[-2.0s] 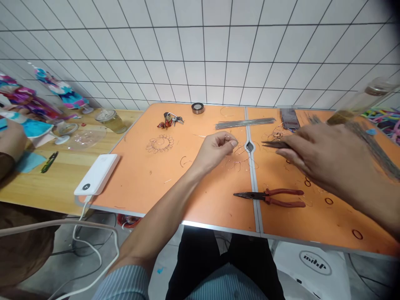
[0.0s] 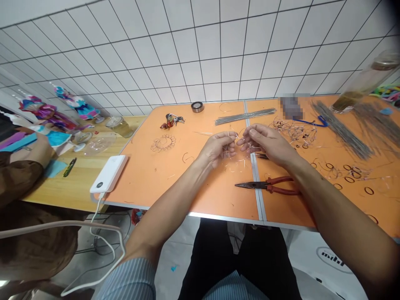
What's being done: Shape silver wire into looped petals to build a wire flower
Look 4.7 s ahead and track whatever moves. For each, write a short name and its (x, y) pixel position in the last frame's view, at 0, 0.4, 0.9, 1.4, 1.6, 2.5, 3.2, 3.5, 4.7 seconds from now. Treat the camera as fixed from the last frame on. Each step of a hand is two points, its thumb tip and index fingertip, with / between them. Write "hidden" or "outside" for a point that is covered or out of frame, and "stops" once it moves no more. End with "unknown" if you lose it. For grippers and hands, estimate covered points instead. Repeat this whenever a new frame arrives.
looped silver wire flower: (238, 150) (237, 151) (244, 148) (247, 147) (251, 145) (248, 147) (241, 150) (241, 145) (238, 152)
left hand: (235, 137)/(235, 135) (238, 139)/(235, 134) (242, 136)/(240, 133) (241, 137)/(242, 130) (237, 134)/(238, 124) (242, 140)/(242, 128) (239, 136)/(233, 130) (232, 127)/(232, 126) (245, 137)/(235, 144)
right hand: (244, 130)/(245, 136) (237, 135)/(242, 139) (248, 128)/(253, 137) (248, 131)/(254, 138) (254, 131)/(254, 136) (258, 127)/(258, 136) (245, 135)/(248, 141) (245, 133)/(250, 139) (242, 143)/(244, 145)

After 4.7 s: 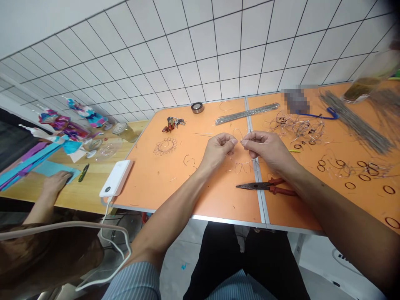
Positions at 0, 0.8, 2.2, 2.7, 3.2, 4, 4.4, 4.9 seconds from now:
looped silver wire flower: (238, 152) (239, 154) (240, 154) (240, 154) (237, 147) (234, 135) (239, 148) (243, 147)
left hand: (243, 137)/(234, 144) (241, 137)/(237, 142) (240, 144)/(233, 142) (243, 141)/(236, 142) (230, 134)/(228, 137) (224, 130)/(218, 129) (238, 137)/(232, 133) (239, 139)/(233, 139)
right hand: (241, 143)/(243, 145) (239, 141)/(244, 146) (242, 138)/(245, 143) (240, 139)/(245, 143) (245, 138)/(247, 138) (247, 139)/(250, 133) (250, 140)/(250, 133) (249, 133)/(254, 131)

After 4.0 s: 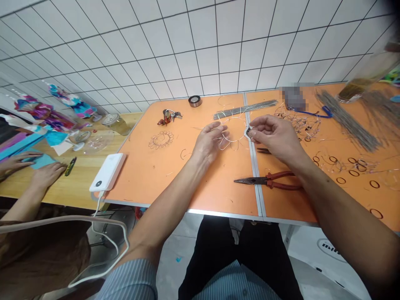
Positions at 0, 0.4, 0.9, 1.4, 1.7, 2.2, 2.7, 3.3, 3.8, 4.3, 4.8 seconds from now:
looped silver wire flower: (233, 129) (238, 143) (242, 142) (246, 138) (253, 140) (273, 160) (254, 162) (248, 172) (240, 158) (236, 152) (190, 123)
single straight silver wire: (199, 128) (199, 128) (199, 128) (199, 128) (199, 128) (199, 128) (199, 128) (199, 128) (199, 128) (199, 128) (211, 147)
left hand: (223, 124)/(217, 124) (238, 131)/(231, 128) (238, 133)/(233, 134) (260, 114)/(244, 123) (255, 113)/(245, 120) (292, 133)/(263, 126) (265, 132)/(250, 133) (248, 162)/(249, 147) (245, 144)/(242, 143) (243, 142)/(235, 138) (174, 121)/(172, 118)
right hand: (246, 134)/(250, 128) (249, 135)/(249, 128) (248, 127)/(254, 126) (250, 119)/(261, 120) (263, 109)/(275, 113) (277, 124)/(299, 129) (252, 152)/(266, 144) (254, 159)/(259, 154) (247, 149)/(255, 147) (236, 134)/(246, 135) (219, 143)/(214, 144)

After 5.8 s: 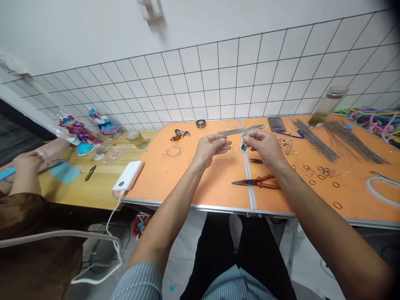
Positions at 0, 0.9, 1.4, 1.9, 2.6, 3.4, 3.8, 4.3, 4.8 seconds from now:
looped silver wire flower: (234, 137) (241, 135) (241, 137) (234, 138) (206, 131) (217, 125) (234, 126) (244, 129) (245, 129)
single straight silver wire: (241, 138) (249, 134) (248, 137) (242, 140) (209, 158) hidden hidden hidden hidden
left hand: (229, 138)/(225, 138) (235, 136)/(234, 135) (233, 138)/(233, 136) (229, 135)/(228, 137) (199, 130)/(197, 132) (206, 127)/(204, 128) (222, 124)/(220, 126) (235, 128)/(231, 129) (237, 129)/(233, 131)
right hand: (241, 138)/(245, 140) (253, 128)/(252, 135) (253, 130)/(252, 136) (248, 134)/(248, 140) (218, 159)/(213, 159) (243, 140)/(242, 139) (250, 129)/(253, 131) (253, 126)/(256, 130) (256, 125)/(260, 130)

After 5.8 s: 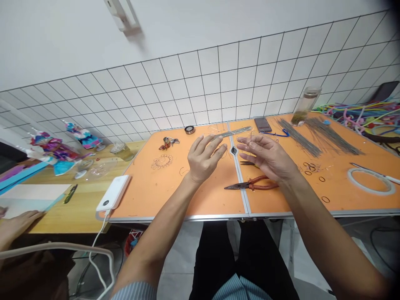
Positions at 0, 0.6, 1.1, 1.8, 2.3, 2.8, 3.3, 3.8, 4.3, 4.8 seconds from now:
looped silver wire flower: (230, 140) (230, 145) (233, 151) (232, 158) (234, 161) (237, 160) (247, 148) (251, 151) stops
left hand: (225, 151)/(221, 148) (221, 153)/(217, 141) (222, 142)/(227, 140) (224, 148)/(228, 148) (230, 150)/(229, 155) (229, 152)/(229, 153) (234, 141)/(232, 143) (240, 141)/(235, 143) stops
right hand: (247, 142)/(250, 144) (245, 142)/(246, 145) (250, 146)/(254, 148) (245, 143)/(249, 143) (241, 146)/(243, 147) (245, 143)/(247, 144) (264, 130)/(268, 134) (270, 136)/(275, 139) (274, 145)/(276, 147) (267, 149)/(271, 150)

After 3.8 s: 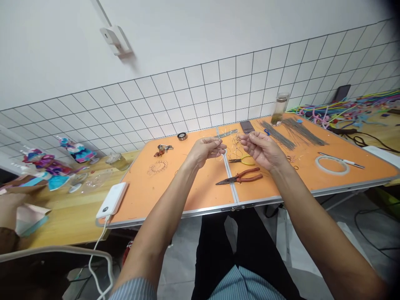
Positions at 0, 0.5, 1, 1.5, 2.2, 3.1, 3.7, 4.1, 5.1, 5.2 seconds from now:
looped silver wire flower: (234, 148) (236, 149) (235, 148) (233, 148) (224, 151) (209, 149) (213, 151) (212, 156) stops
left hand: (224, 140)/(221, 142) (225, 141)/(222, 142) (223, 141)/(222, 142) (223, 140)/(222, 141) (218, 156)/(222, 154) (206, 141)/(206, 143) (210, 145)/(209, 147) (213, 149)/(210, 149) (212, 148)/(210, 153) (213, 148)/(210, 153)
right hand: (246, 133)/(250, 136) (249, 140)/(252, 142) (244, 144)/(249, 145) (238, 145)/(243, 145) (230, 136)/(230, 143) (214, 138)/(216, 137) (215, 141)/(218, 143) (213, 149)/(215, 150) stops

